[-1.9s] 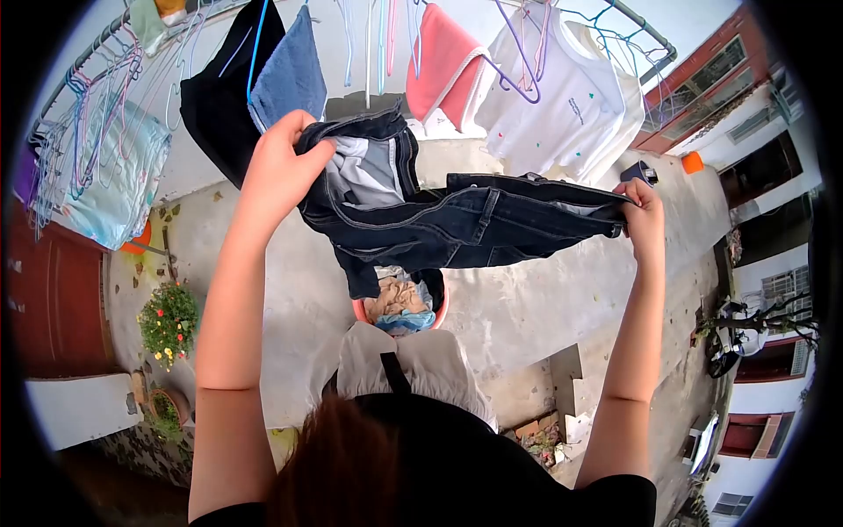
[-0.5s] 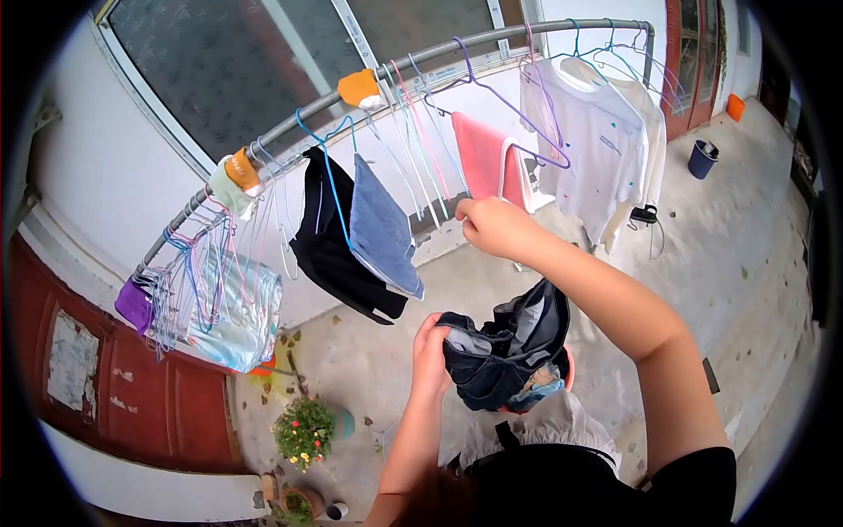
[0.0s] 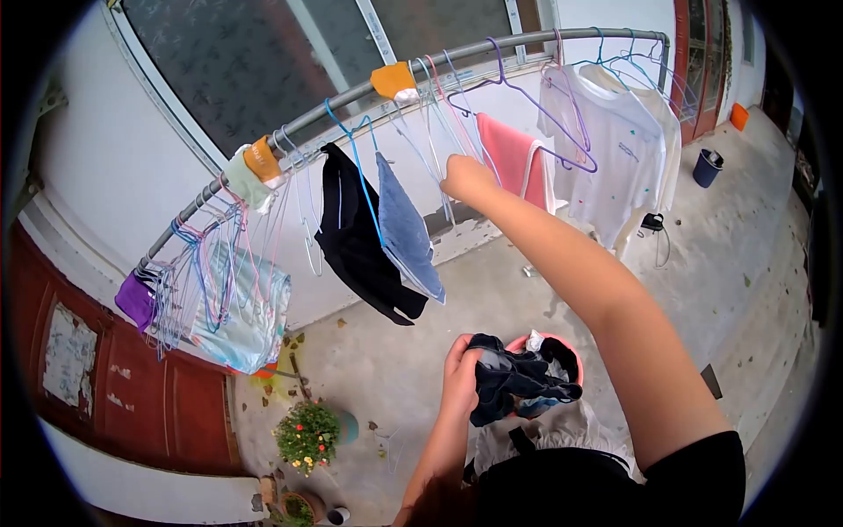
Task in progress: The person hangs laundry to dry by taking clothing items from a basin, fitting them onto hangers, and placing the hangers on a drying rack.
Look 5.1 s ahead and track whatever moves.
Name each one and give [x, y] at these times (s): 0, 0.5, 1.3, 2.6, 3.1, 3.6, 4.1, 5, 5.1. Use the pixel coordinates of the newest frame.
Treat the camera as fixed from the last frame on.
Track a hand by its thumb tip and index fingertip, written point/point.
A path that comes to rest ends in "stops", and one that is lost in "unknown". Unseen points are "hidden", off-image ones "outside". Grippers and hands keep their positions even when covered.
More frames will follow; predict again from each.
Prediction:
dark blue jeans: [514, 378] [516, 387] [525, 365] [583, 341] [593, 345] [598, 344] [586, 360] [607, 339] [614, 338]
white hanger: [439, 152] [451, 154] [536, 275] [619, 362] [633, 349] [606, 359] [549, 298] [569, 332] [576, 332]
left hand: [477, 351]/[483, 343] [476, 358]/[481, 350] [475, 327]/[483, 322] [546, 302]/[552, 292] [555, 317]/[563, 312] [565, 321]/[573, 315] [596, 363]/[600, 350] [592, 345]/[567, 325] [601, 346]/[575, 326]
right hand: [448, 182]/[453, 176] [443, 180]/[448, 179] [618, 348]/[608, 307] [647, 402]/[654, 384] [644, 390]/[662, 380] [605, 404]/[605, 365] [578, 372]/[582, 356] [658, 368]/[671, 345] [664, 367]/[677, 343]

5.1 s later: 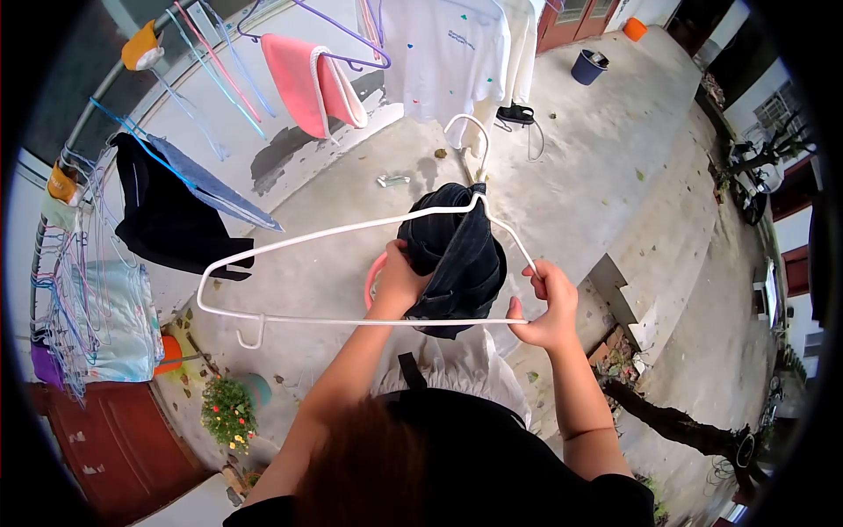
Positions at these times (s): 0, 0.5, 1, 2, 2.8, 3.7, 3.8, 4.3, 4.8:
dark blue jeans: [457, 257] [457, 253] [423, 247] [421, 235] [426, 249] [425, 227] [426, 231] [417, 251] [385, 207]
white hanger: [393, 263] [411, 258] [506, 238] [490, 159] [393, 213] [389, 182] [396, 191] [413, 190] [478, 129]
left hand: [440, 269]/[406, 248] [394, 222]/[379, 210] [359, 213]/[352, 204] [370, 187]/[374, 196] [292, 218]/[280, 228] [308, 203]/[300, 209] [306, 215]/[289, 228] [302, 204]/[288, 208] [250, 215]/[238, 210]
right hand: [515, 301]/[528, 272] [519, 301]/[540, 271] [569, 273]/[584, 247] [527, 276]/[544, 250] [555, 194]/[552, 195] [465, 282]/[479, 252] [511, 264]/[514, 239] [510, 188]/[521, 172] [561, 137]/[561, 126]

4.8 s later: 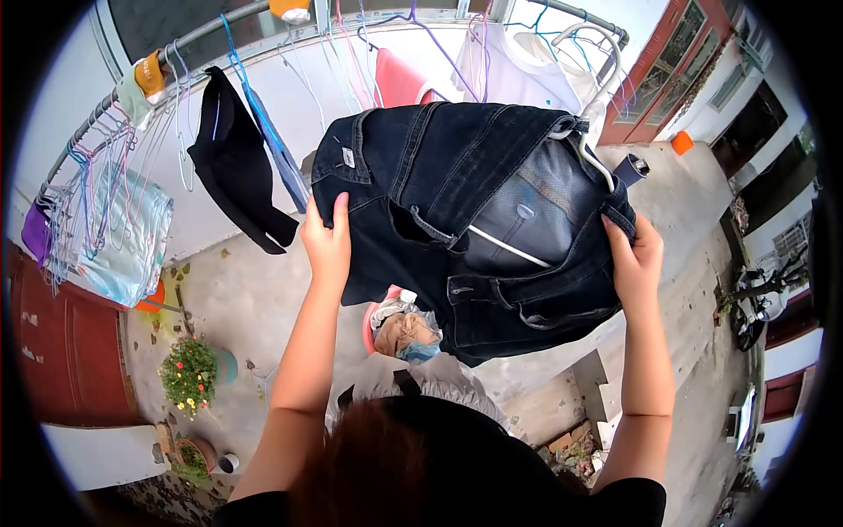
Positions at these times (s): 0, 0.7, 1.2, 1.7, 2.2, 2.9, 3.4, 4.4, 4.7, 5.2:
dark blue jeans: [468, 231] [478, 249] [455, 255] [454, 268] [361, 287] [324, 287] [415, 246] [425, 249] [379, 233] [330, 187]
white hanger: [553, 198] [503, 217] [470, 225] [448, 237] [268, 277] [213, 271] [379, 179] [322, 172] [280, 151] [226, 102]
blue hanger with blue towel: [270, 138] [270, 138] [270, 138] [270, 138] [270, 138] [270, 138] [270, 138] [264, 140] [232, 131] [205, 134]
left hand: [341, 194]/[326, 186] [398, 221]/[373, 180] [334, 165]/[350, 153] [329, 241]/[312, 218] [162, 315]/[145, 318] [159, 296]/[146, 296] [177, 258]/[166, 239] [267, 110]/[273, 114] [217, 124]/[229, 125] [197, 133]/[208, 135]
right hand: [606, 220]/[607, 213] [571, 248]/[575, 249] [564, 259]/[572, 253] [543, 271]/[567, 269] [385, 341]/[404, 301] [285, 324]/[287, 299] [443, 304]/[446, 204] [356, 299]/[355, 259] [291, 249]/[295, 224] [217, 173]/[231, 157]

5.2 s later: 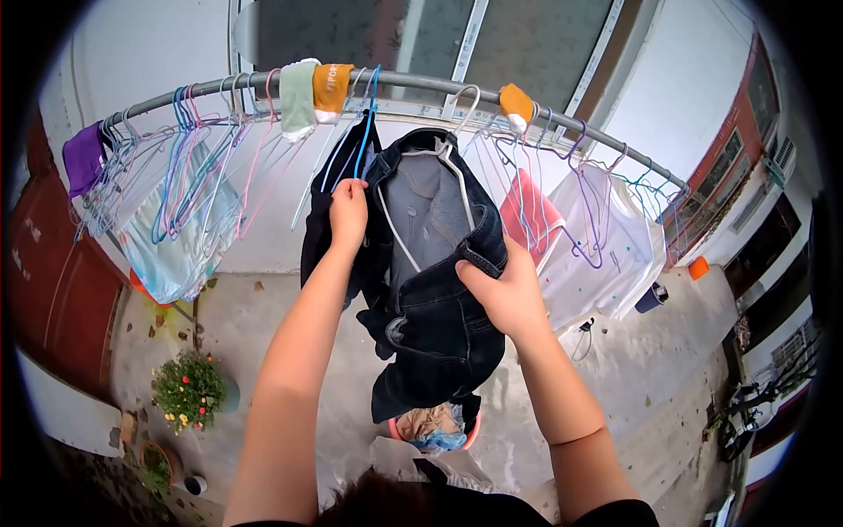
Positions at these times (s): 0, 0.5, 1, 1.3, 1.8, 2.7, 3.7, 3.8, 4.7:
dark blue jeans: [432, 277] [459, 308] [426, 347] [433, 320] [431, 246] [298, 237] stops
white hanger: [435, 178] [473, 227] [426, 285] [448, 248] [455, 97] [459, 106] stops
blue hanger with blue towel: [361, 184] [365, 207] [373, 218] [366, 213] [358, 156] [358, 212] hidden hidden hidden
black garment: hidden hidden hidden hidden hidden [465, 400] [465, 400] [465, 396] [425, 406]
left hand: [356, 180]/[362, 187] [356, 181]/[363, 189] [357, 183]/[362, 189] [354, 182]/[361, 188] [351, 184]/[356, 188] [402, 373]/[404, 371] [432, 427]/[431, 432] [428, 426]/[428, 431] [414, 420]/[404, 420]
right hand: [465, 266]/[469, 252] [490, 325]/[489, 308] [437, 393]/[436, 382] [443, 353]/[445, 344] [433, 176]/[440, 169] [488, 442]/[482, 446] [471, 421]/[476, 414] [468, 415]/[475, 406] [449, 410]/[450, 407]

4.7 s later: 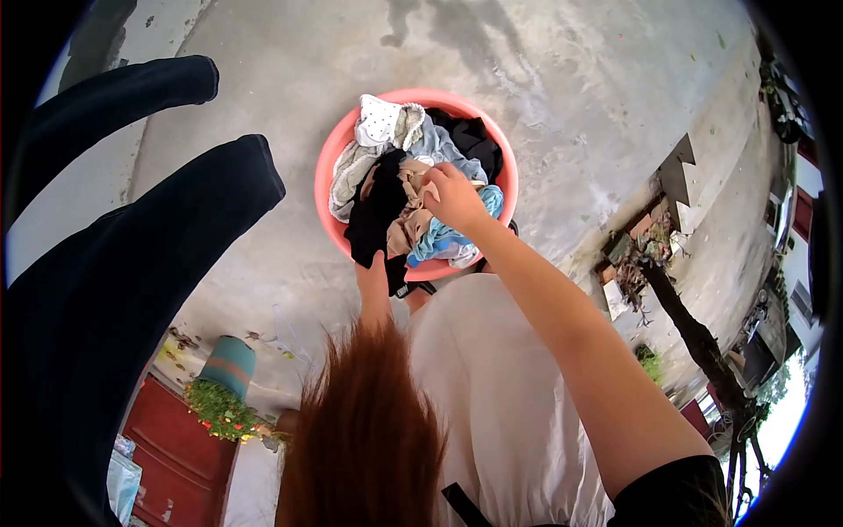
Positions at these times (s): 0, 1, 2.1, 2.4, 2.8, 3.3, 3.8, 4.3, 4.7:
light blue denim pants: [441, 145] [453, 207] [381, 215] [393, 219] [387, 216] [387, 271] [337, 492] outside hidden
black garment: [377, 208] [349, 271] [349, 271] [349, 271] hidden hidden hidden hidden hidden
beige garment: [414, 204] [414, 204] [414, 204] [414, 204] [447, 251] [451, 250] [446, 260] stops
left hand: [380, 251]/[370, 248] [397, 309]/[396, 300] [359, 321]/[375, 295] [390, 274]/[403, 269] [360, 273]/[360, 262] [343, 350]/[350, 351] outside unknown
right hand: [428, 195]/[425, 183] [474, 251]/[479, 237] [402, 306]/[393, 294] [419, 323]/[418, 314] [475, 246]/[489, 252] [465, 250]/[471, 234] [468, 305]/[466, 236] unknown

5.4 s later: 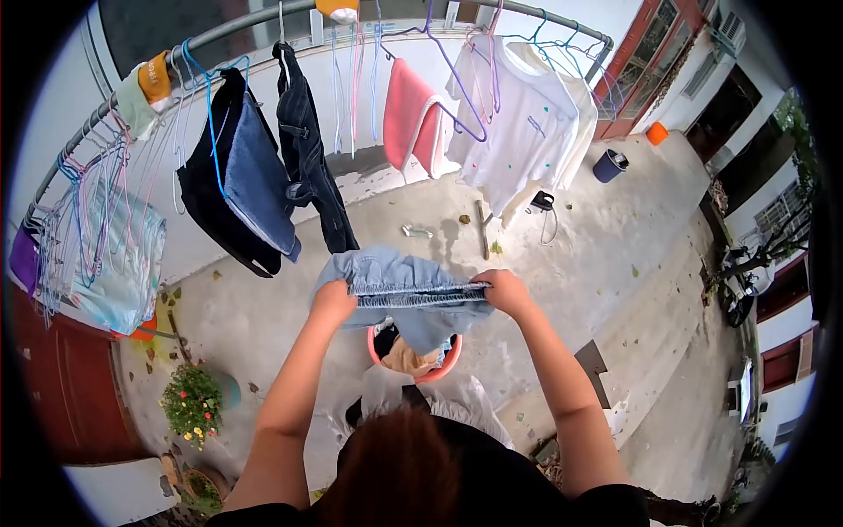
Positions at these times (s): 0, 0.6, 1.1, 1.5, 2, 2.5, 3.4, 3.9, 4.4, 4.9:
light blue denim pants: [408, 292] [379, 303] [374, 344] [395, 324] [442, 289] [511, 275] [478, 304] [486, 299] [482, 302] [479, 304]
light blue hanger: [378, 72] [378, 72] [394, 61] [470, 158] [525, 345] [517, 319] [496, 253] [461, 270] [482, 278] [525, 263]
left hand: [354, 299]/[352, 287] [388, 298]/[381, 286] [375, 320]/[365, 302] [389, 307]/[378, 291] [434, 246]/[420, 244] [505, 271]/[496, 243] [444, 238]/[427, 236] [409, 272]/[394, 261] [456, 275]/[449, 275] [373, 275]/[385, 292]
right hand: [491, 291]/[475, 284] [378, 91]/[405, 86] [378, 73]/[382, 82] [507, 221]/[472, 202] [568, 409]/[536, 388] [521, 359]/[506, 332] [538, 320]/[549, 320] [569, 302]/[581, 298] [517, 303]/[515, 289] [560, 287]/[556, 275]

